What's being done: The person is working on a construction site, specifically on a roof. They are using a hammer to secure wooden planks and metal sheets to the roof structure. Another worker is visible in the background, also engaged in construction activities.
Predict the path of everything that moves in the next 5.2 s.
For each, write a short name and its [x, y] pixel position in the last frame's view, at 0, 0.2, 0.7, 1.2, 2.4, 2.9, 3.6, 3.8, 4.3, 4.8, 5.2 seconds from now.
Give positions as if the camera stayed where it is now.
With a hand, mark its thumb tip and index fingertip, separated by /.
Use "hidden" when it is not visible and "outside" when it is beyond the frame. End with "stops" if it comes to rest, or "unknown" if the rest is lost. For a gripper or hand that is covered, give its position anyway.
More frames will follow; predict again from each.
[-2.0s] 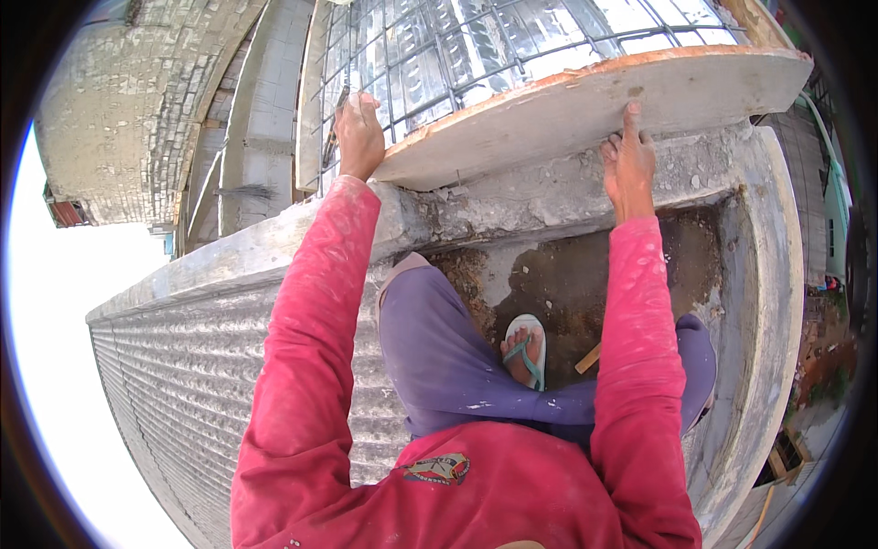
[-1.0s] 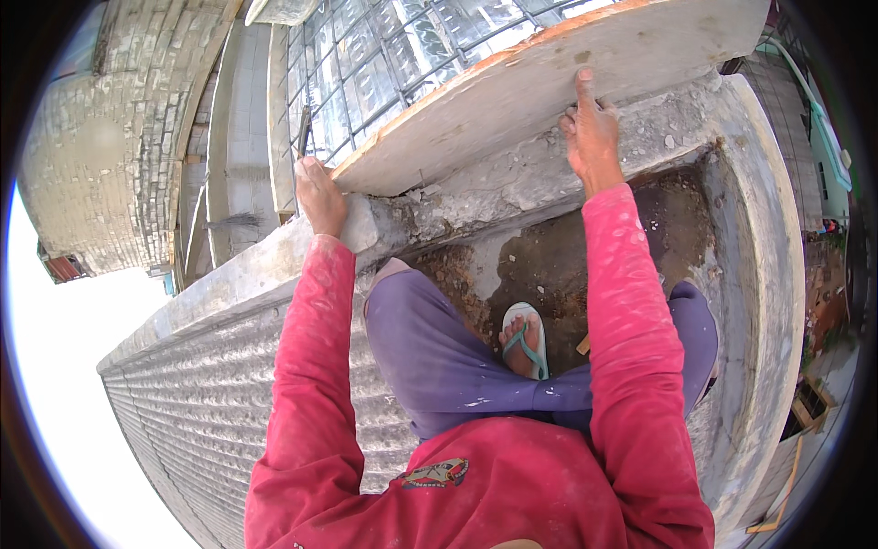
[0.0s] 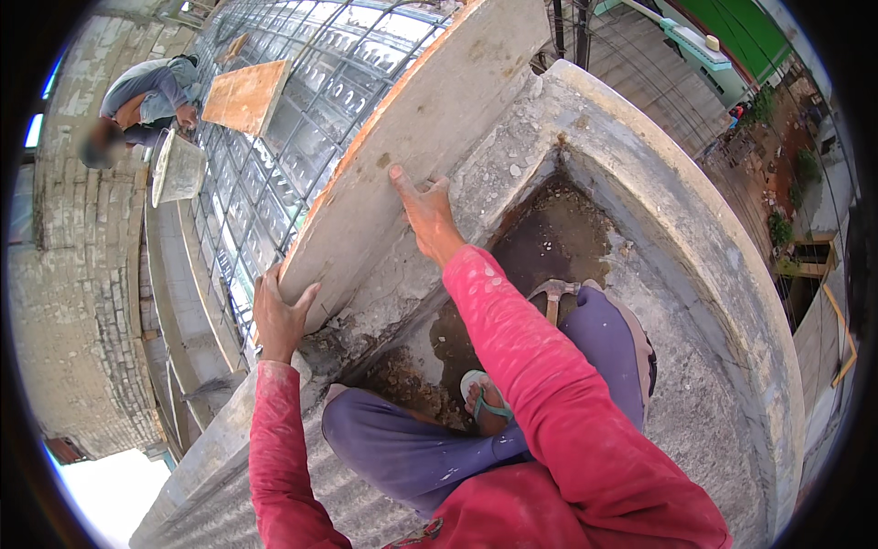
claw hammer with wooden handle: [553, 305] [553, 305] [553, 305] [531, 331] [408, 346] [369, 335] [374, 356] [360, 323] [391, 369] [360, 311] [369, 324]
long grey board with orange edge: [405, 151] [403, 159] [400, 179] [389, 193] [383, 181] [379, 242] [369, 244] [371, 241] [366, 244] [380, 227] [377, 231]
left hand: [313, 282]/[283, 268] [312, 275]/[286, 261] [315, 269]/[290, 257] [314, 272]/[286, 251] [309, 269]/[285, 251] [310, 270]/[293, 252] [309, 271]/[291, 254] [310, 270]/[292, 253] [309, 272]/[292, 258] [316, 264]/[300, 246] [314, 270]/[297, 251]
right hand: [393, 171]/[426, 182] [392, 169]/[425, 178] [433, 178]/[461, 166] [538, 307]/[553, 294] [458, 292]/[439, 291] [401, 286]/[382, 292] [400, 304]/[387, 309] [394, 277]/[380, 282] [406, 323]/[397, 327] [403, 272]/[390, 272] [407, 292]/[405, 289]

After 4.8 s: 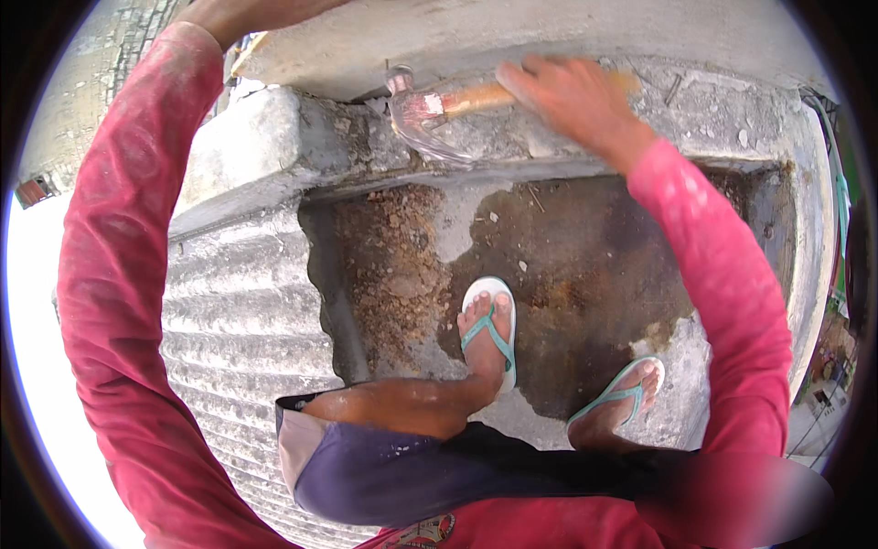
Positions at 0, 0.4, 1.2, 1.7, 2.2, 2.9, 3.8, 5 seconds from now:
claw hammer with wooden handle: [473, 99] [463, 139] [448, 191] [431, 190] [461, 88] [588, 231] [626, 298] [789, 241]
long grey board with orange edge: [521, 27] [516, 28] [523, 18] [534, 5] outside outside outside outside
left hand: outside outside outside outside outside outside [617, 83]/[601, 78] unknown
right hand: [521, 102]/[504, 88] [506, 133]/[507, 127] [488, 117]/[469, 107] [475, 141]/[457, 133] [484, 100]/[468, 92] [627, 221]/[620, 209] [636, 312]/[637, 295] [785, 250]/[772, 249]

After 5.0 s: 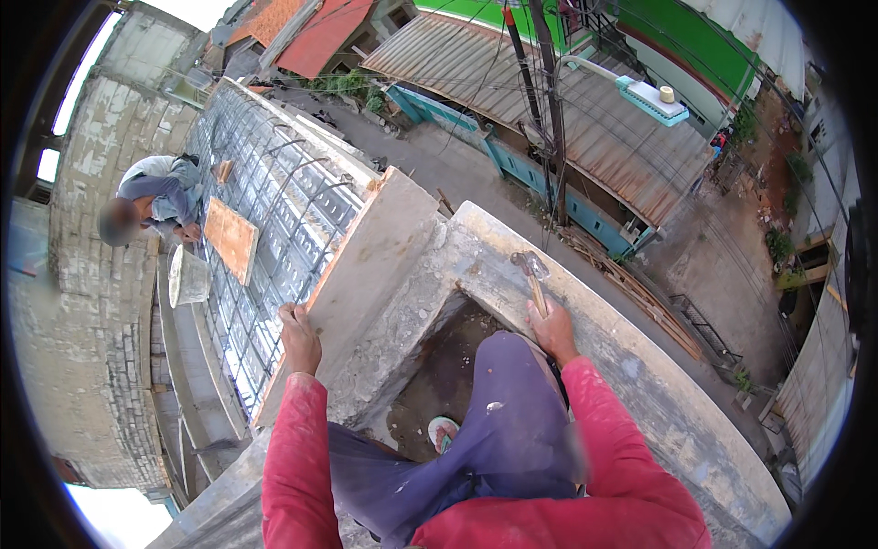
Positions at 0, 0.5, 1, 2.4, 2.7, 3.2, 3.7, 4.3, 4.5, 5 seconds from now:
claw hammer with wooden handle: [536, 288] [552, 258] [478, 264] [431, 293] [422, 294] [412, 298] [409, 295] [411, 347] [405, 366] [398, 355]
long grey board with orange edge: [359, 274] [358, 292] [357, 291] stops
left hand: [298, 307]/[296, 306] [308, 296]/[304, 293] [301, 291]/[297, 288] [366, 325]/[374, 323] [367, 323]/[374, 318] [344, 331]/[349, 325] [356, 324]/[365, 320] [357, 317]/[365, 313] stops
right hand: [530, 302]/[533, 305] [543, 272]/[550, 273] [466, 257]/[467, 264] [420, 281]/[415, 286] [412, 289]/[410, 295] [399, 292]/[397, 304] [397, 293]/[393, 295] [394, 355]/[399, 343] [385, 372]/[390, 363] [382, 361]/[385, 363]

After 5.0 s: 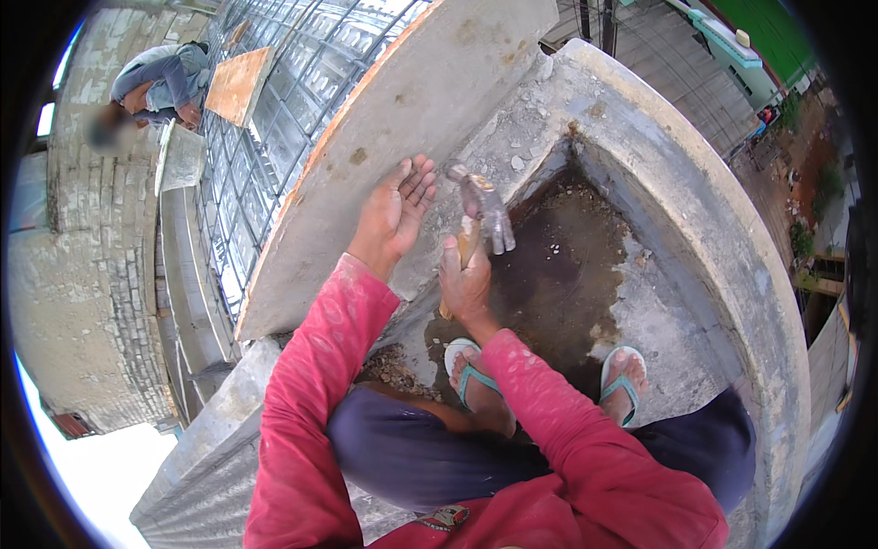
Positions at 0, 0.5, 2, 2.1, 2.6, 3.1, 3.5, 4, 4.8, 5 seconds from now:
claw hammer with wooden handle: [471, 231] [450, 227] [463, 219] [477, 220] [459, 233] [434, 215] [436, 233] [463, 306] [410, 249] [473, 316]
long grey board with orange edge: [391, 137] [406, 123] [376, 139] [375, 141] [374, 145] [377, 146] [377, 146] [383, 147] stops
left hand: [405, 164]/[419, 161] [345, 173]/[317, 151] [316, 219]/[301, 204] [315, 215]/[301, 201] [323, 207]/[302, 192] stops
right hand: [446, 237]/[447, 243] [446, 207]/[430, 219] [441, 223]/[435, 239] [445, 225]/[445, 242] [431, 232]/[431, 236] [399, 236]/[408, 242] [405, 249]/[407, 274] [405, 258]/[401, 271] [381, 245]/[383, 268] [426, 250]/[417, 268]

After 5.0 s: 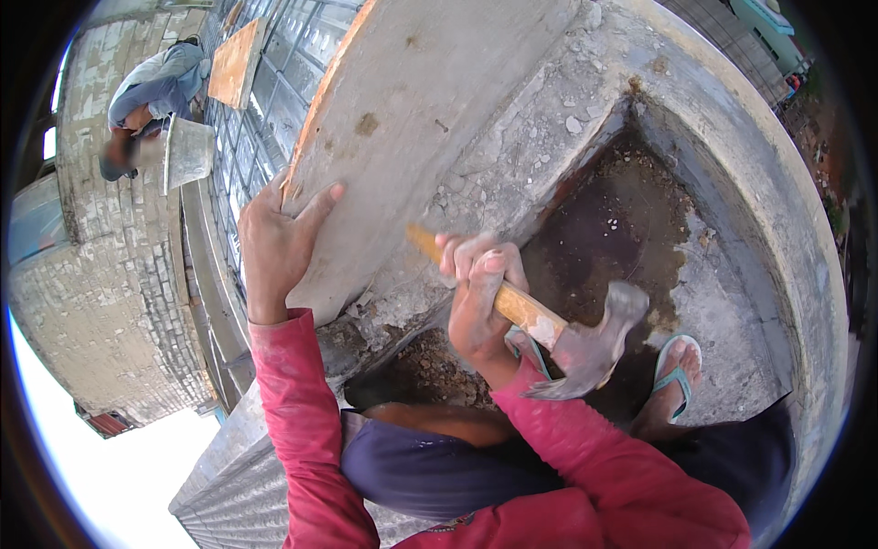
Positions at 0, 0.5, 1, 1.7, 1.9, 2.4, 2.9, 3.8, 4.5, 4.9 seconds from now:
claw hammer with wooden handle: [530, 314] [447, 214] [512, 278] [512, 260] [441, 217] [501, 226] [554, 196] [657, 143] [649, 27] outside
long grey board with orange edge: [412, 107] [411, 108] [418, 104] [422, 103] [419, 105] [425, 104] [419, 107] [420, 86] [437, 68] [428, 71]
left hand: [337, 184]/[310, 170] [339, 184]/[315, 170] [339, 189]/[312, 173] [344, 189]/[314, 172] [342, 189]/[315, 172] [331, 191]/[304, 177] [318, 195]/[291, 185] [522, 165]/[516, 160] outside outside
right hand: [470, 234]/[459, 255] [423, 214]/[424, 230] [464, 230]/[451, 254] [470, 231]/[466, 259] [420, 213]/[424, 239] [464, 207]/[465, 239] [522, 182]/[521, 212] [623, 141]/[617, 150] [630, 23]/[612, 5] outside

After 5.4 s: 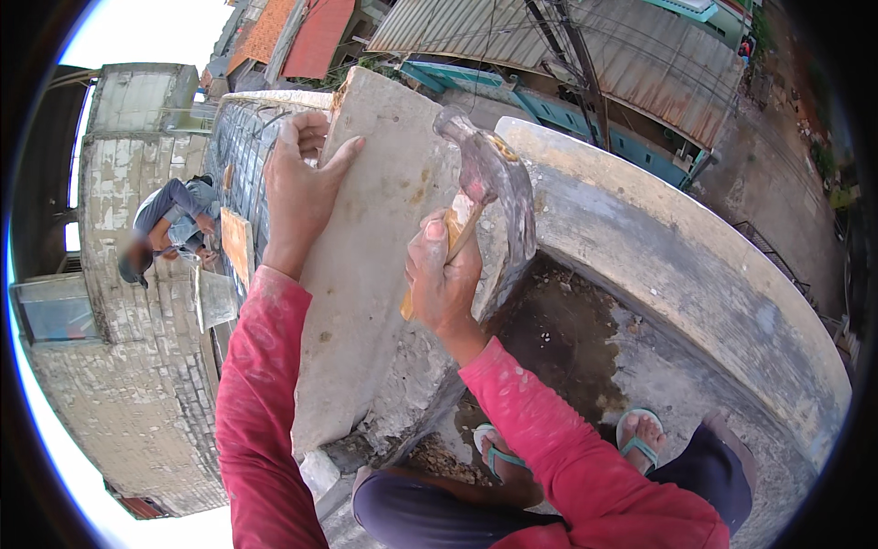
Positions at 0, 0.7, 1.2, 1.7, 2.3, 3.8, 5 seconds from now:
claw hammer with wooden handle: [464, 213] [502, 239] [490, 219] [427, 198] [464, 267] [463, 192] [417, 72]
long grey board with orange edge: [368, 261] [367, 252] [367, 254] [364, 256] [367, 254] [367, 257] [392, 220]
left hand: [347, 136]/[325, 113] [372, 136]/[368, 138] [371, 137]/[366, 140] [370, 138]/[367, 142] [371, 140]/[370, 147] [371, 139]/[373, 143] [390, 142]/[384, 141]
right hand: [427, 226]/[421, 213] [460, 225]/[439, 232] [439, 209]/[431, 222] [406, 219]/[416, 231] [412, 236]/[414, 248] [432, 206]/[434, 228] [384, 72]/[404, 89]

